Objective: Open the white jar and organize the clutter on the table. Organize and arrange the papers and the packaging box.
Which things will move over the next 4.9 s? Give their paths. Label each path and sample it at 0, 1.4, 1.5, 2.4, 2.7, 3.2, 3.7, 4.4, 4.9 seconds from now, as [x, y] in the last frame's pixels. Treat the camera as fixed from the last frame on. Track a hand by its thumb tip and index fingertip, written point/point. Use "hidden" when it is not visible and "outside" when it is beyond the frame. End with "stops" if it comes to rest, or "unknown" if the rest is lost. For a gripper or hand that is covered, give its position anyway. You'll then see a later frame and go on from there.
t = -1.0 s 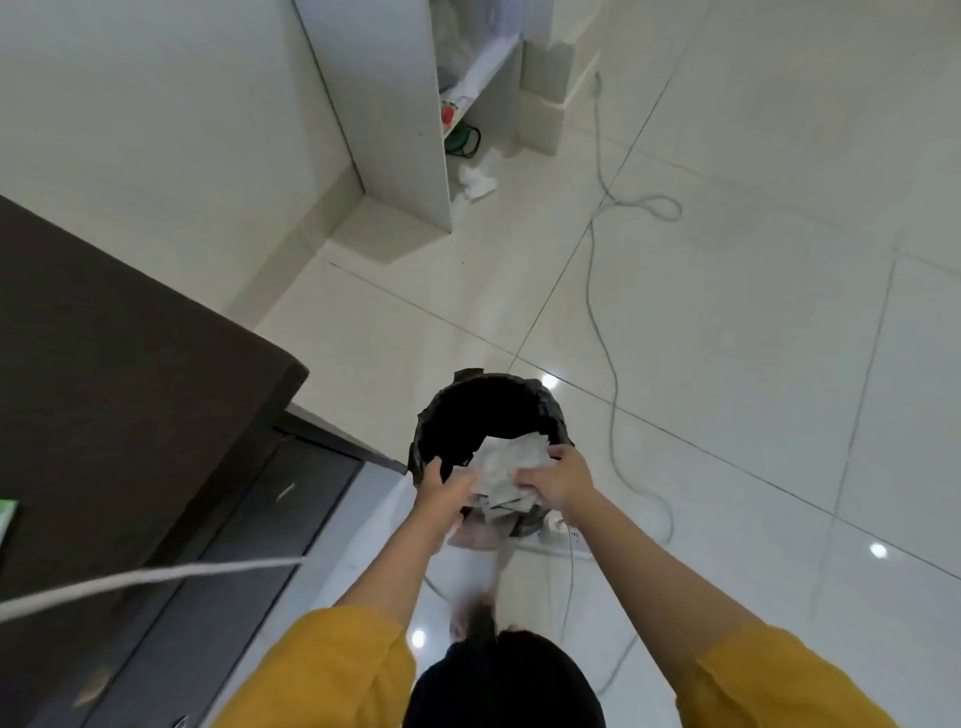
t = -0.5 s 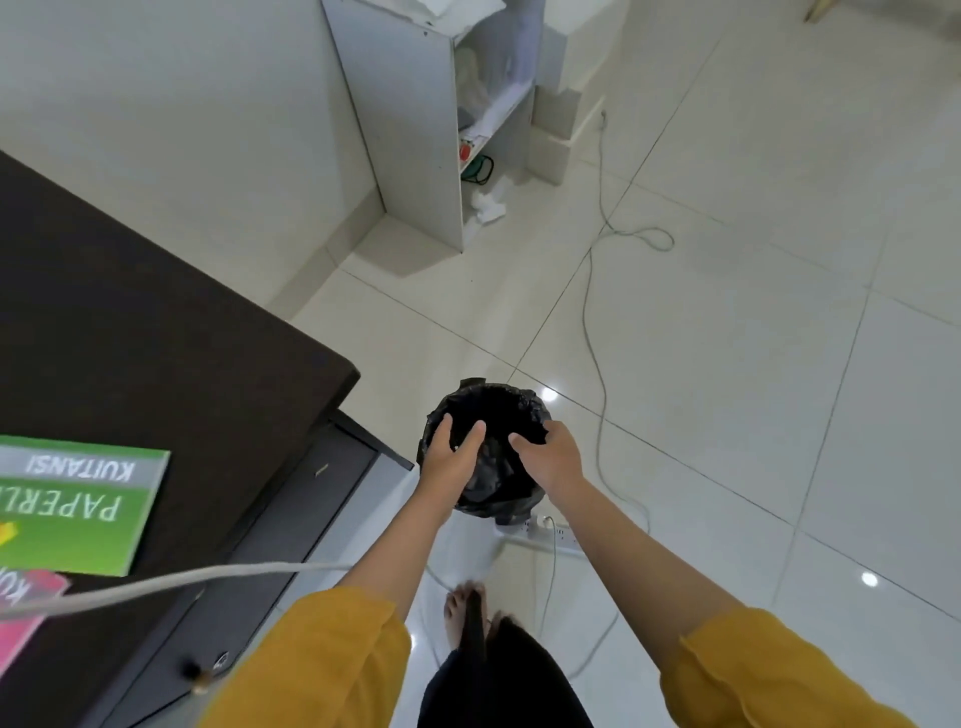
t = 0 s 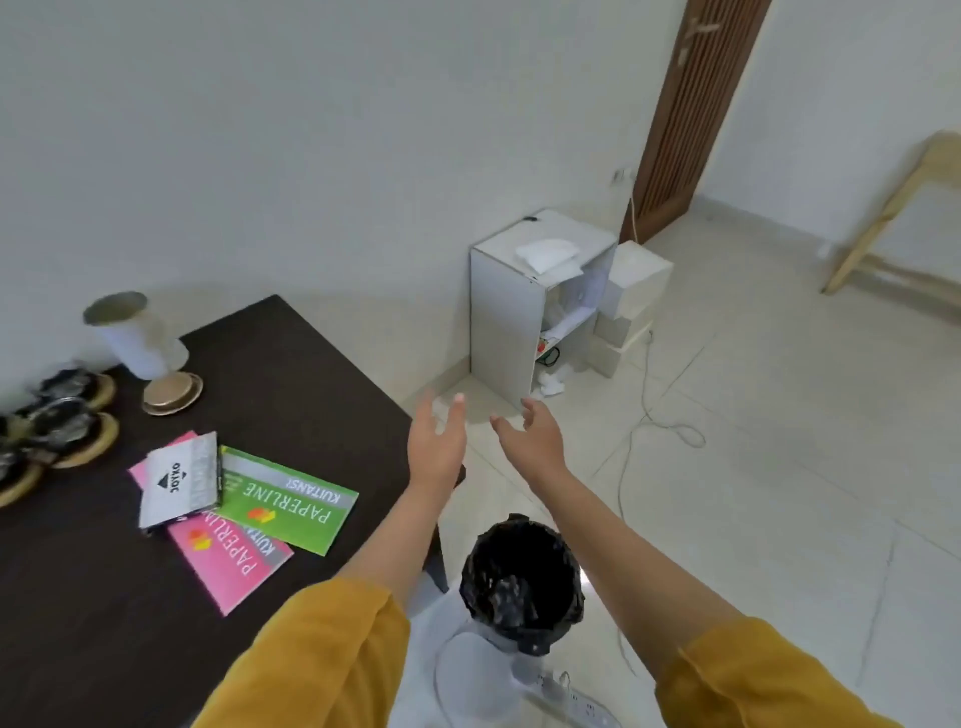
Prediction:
green Paperline receipt book: [270, 498] [274, 509] [277, 507] [228, 533] [226, 538] [216, 543] [216, 548] [208, 535] [201, 536]
pink Paperline receipt book: [213, 533] [221, 538] [219, 537] [179, 586] [176, 594] [171, 600] [177, 622] hidden hidden
white Joyko stamp pad box: [180, 480] [176, 461] [175, 460] [167, 462] [171, 464] [168, 465] [166, 465] [174, 480] [174, 488]
left hand: [460, 396]/[429, 392] [180, 503]/[159, 488] [177, 503]/[160, 488] [174, 521]/[136, 498] [176, 520]/[146, 494] [181, 520]/[148, 496] [171, 544]/[135, 521] [203, 639]/[146, 539] [198, 635]/[151, 542]
right hand: [492, 414]/[521, 398] [221, 504]/[237, 465] [225, 497]/[238, 459] [206, 502]/[213, 496] [200, 504]/[217, 480] [204, 506]/[203, 470] [201, 490]/[192, 457] [213, 508]/[200, 481] [203, 519]/[204, 489]

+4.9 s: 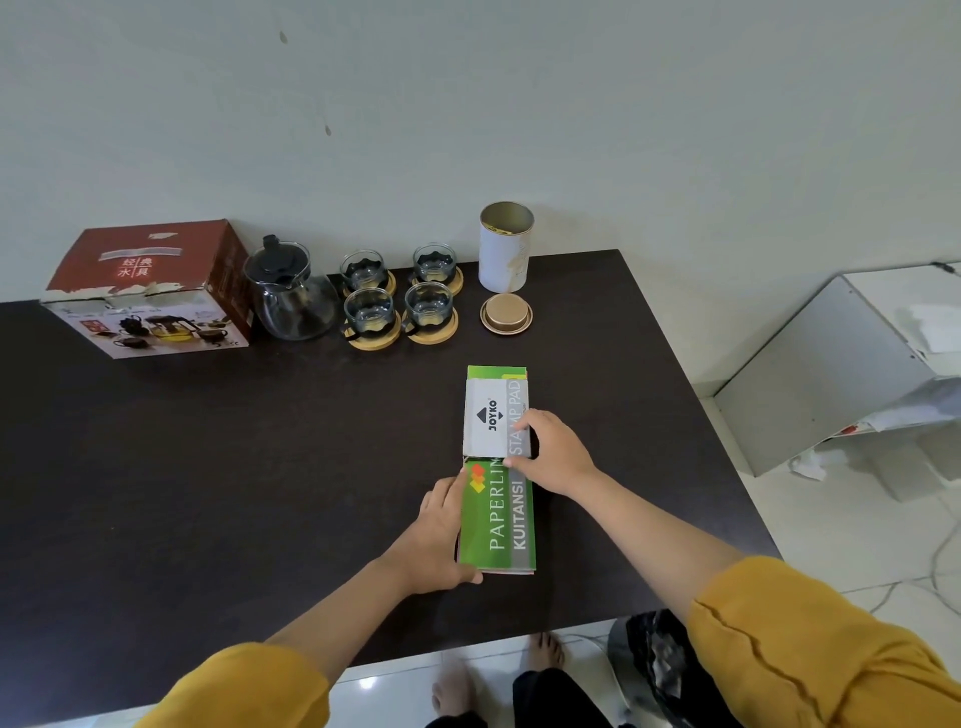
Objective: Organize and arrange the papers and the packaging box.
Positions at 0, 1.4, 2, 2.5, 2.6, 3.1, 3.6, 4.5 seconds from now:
green Paperline receipt book: [497, 471] [497, 471] [498, 477] [499, 475] [499, 474] [494, 470] [584, 384] [588, 323]
white Joyko stamp pad box: [497, 417] [498, 397] [499, 406] [500, 401] [500, 401] [490, 392] [572, 314] [572, 269]
left hand: [488, 577]/[475, 463] [486, 536]/[459, 471] [481, 528]/[461, 494] [477, 418]/[464, 428] [481, 412]/[467, 429] [470, 415]/[464, 423] [557, 337]/[555, 338] [564, 286]/[554, 286]
right hand: [509, 460]/[517, 431] [516, 503]/[530, 491] [511, 515]/[531, 487] [526, 425]/[543, 419] [522, 415]/[529, 418] [506, 410]/[521, 403] [592, 332]/[583, 324] [593, 279]/[592, 284]

